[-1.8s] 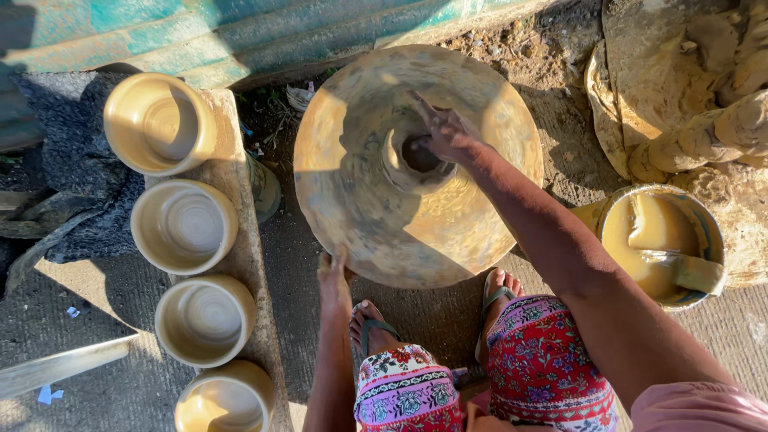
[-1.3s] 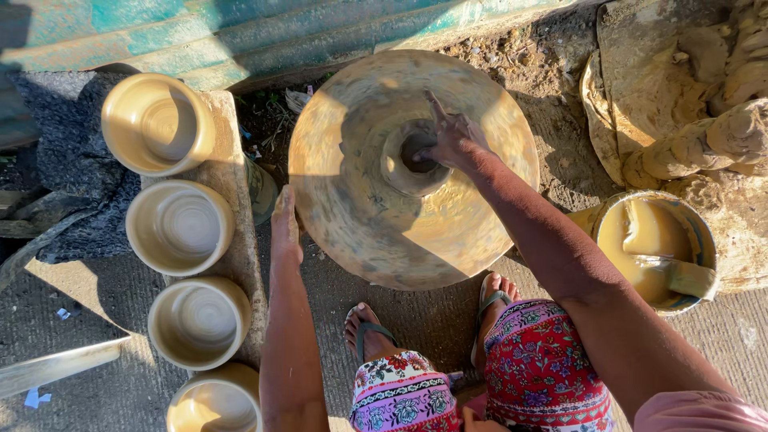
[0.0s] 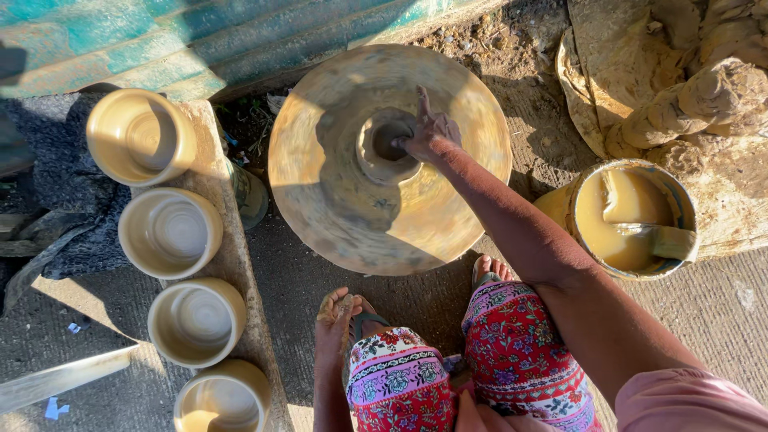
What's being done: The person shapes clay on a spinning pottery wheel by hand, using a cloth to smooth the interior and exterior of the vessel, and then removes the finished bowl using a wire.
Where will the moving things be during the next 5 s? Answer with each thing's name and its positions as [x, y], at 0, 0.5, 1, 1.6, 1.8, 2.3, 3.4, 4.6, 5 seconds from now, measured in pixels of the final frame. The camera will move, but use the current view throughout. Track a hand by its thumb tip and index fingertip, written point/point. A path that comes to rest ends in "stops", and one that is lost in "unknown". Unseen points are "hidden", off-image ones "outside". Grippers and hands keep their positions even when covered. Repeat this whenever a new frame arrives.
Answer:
round pottery wheel: [390, 160] [373, 150] [373, 150] [373, 150] [373, 150] [373, 150] [373, 150] [380, 186] [382, 185]
wet clay bowl: [390, 145] [384, 135] [384, 135] [384, 135] [384, 135] [384, 135] [384, 135] [384, 135] [373, 169]
muddy gray-green cloth: [662, 240] [662, 240] [662, 240] [662, 240] [686, 230] [684, 219] outside [392, 136] [373, 146]
left hand: [351, 300]/[348, 289] [279, 269]/[291, 256] [235, 228]/[249, 218] [449, 172]/[448, 135] [588, 183]/[597, 149] [651, 224]/[670, 195] outside [281, 231]/[260, 225] [267, 207]/[268, 208]
right hand: [395, 146]/[427, 84] [474, 147]/[499, 95] unknown

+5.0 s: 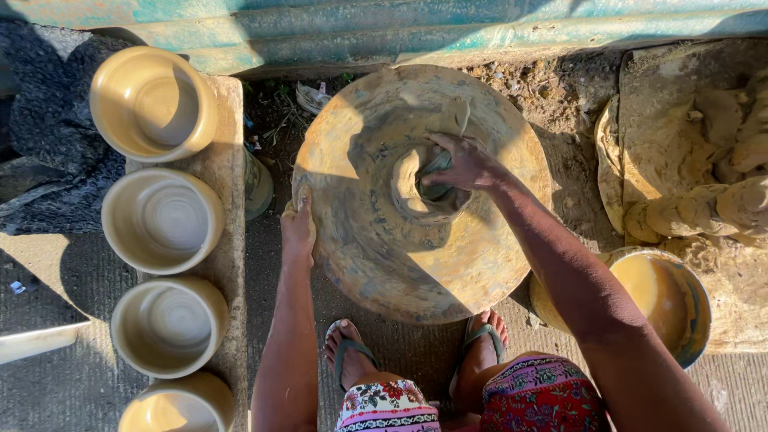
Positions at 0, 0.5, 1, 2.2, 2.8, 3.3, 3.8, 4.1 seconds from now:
round pottery wheel: [421, 194] [429, 191] [430, 187] [436, 185] [437, 188] [432, 198] stops
wet clay bowl: [428, 182] [436, 182] [442, 176] stops
muddy gray-green cloth: [440, 162] [450, 163] [451, 155] [452, 153] [456, 153] stops
left hand: [307, 199]/[303, 197] [359, 265]/[333, 251] [362, 282]/[353, 272] [340, 241]/[321, 240] [348, 253]/[332, 246] [300, 172]/[304, 174] [301, 163]/[302, 159] [348, 264]/[338, 250]
right hand: [427, 186]/[429, 136] [434, 177]/[432, 135] [434, 168]/[439, 130] [449, 165]/[447, 135] [442, 167]/[444, 136] [438, 166]/[448, 135] [441, 166]/[446, 137] [447, 155]/[454, 128]

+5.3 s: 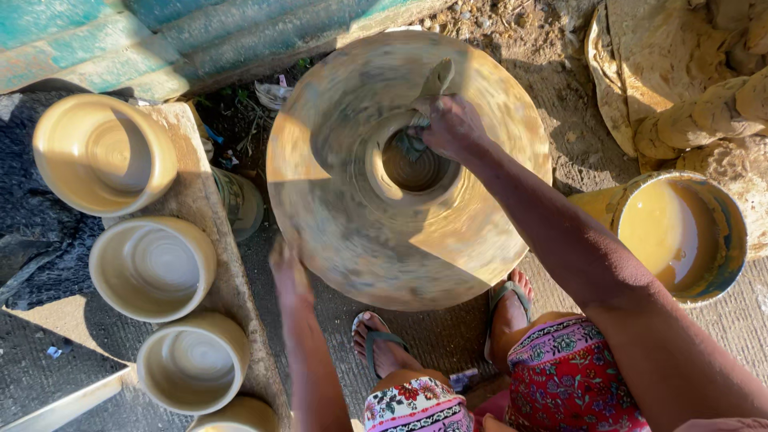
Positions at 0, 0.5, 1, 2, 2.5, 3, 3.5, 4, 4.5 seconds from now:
round pottery wheel: [409, 170] [403, 171] [409, 174] [404, 182] [403, 186] [405, 182] [405, 183] [395, 175] [397, 176]
wet clay bowl: [414, 161] [412, 164] [413, 164] [411, 167] [412, 169] [413, 172] [409, 173] [403, 168] [398, 166]
muddy gray-green cloth: [422, 115] [417, 118] [421, 118] [420, 116] [419, 116] [420, 120] [421, 121] [417, 122] [411, 128]
left hand: [302, 236]/[290, 238] [240, 170]/[271, 164] [289, 254]/[296, 233] [305, 250]/[286, 251] [259, 208]/[259, 197] [263, 218]/[260, 199] [370, 302]/[350, 286] [309, 254]/[296, 253] [359, 334]/[389, 323]

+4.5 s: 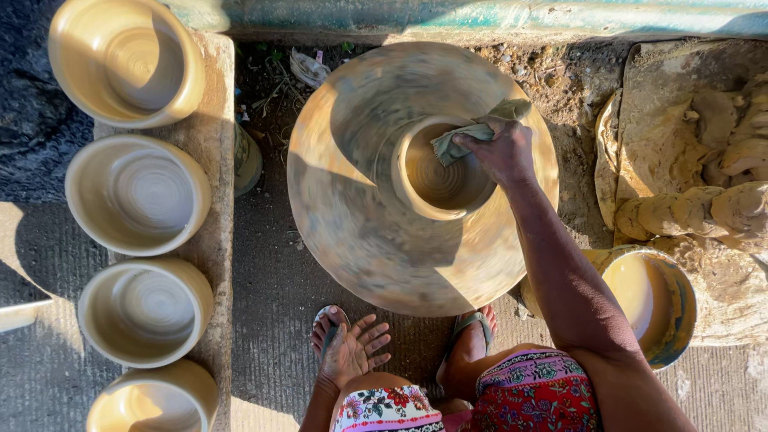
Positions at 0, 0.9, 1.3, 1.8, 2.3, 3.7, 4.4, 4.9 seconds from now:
muddy gray-green cloth: [468, 136] [468, 141] [469, 141] [460, 141] [452, 140] [443, 136] [448, 135] [455, 139]
left hand: [343, 323]/[374, 320] [356, 322]/[385, 317] [319, 255]/[347, 240] [257, 144]/[300, 142] [258, 101]/[306, 109] [295, 224]/[277, 208] [289, 167]/[273, 157] [300, 206]/[286, 192]
right hand: [457, 142]/[472, 124] [471, 133]/[473, 128] [471, 131]/[475, 125] [464, 134]/[472, 126] [458, 137]/[468, 125] [454, 143]/[471, 122] [459, 143]/[471, 126] [461, 144]/[467, 121]

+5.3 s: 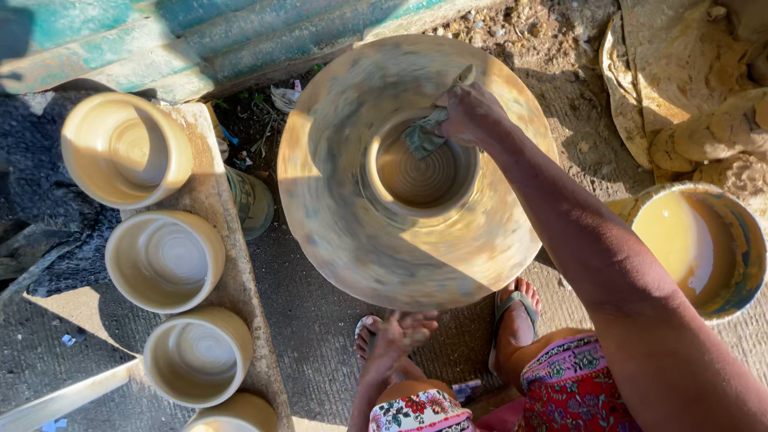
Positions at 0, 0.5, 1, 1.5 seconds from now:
round pottery wheel: [416, 173] [413, 174] [403, 173] [400, 172]
left hand: [377, 294]/[357, 281] [344, 266]/[319, 264] [277, 205]/[270, 200] [395, 303]/[387, 292]

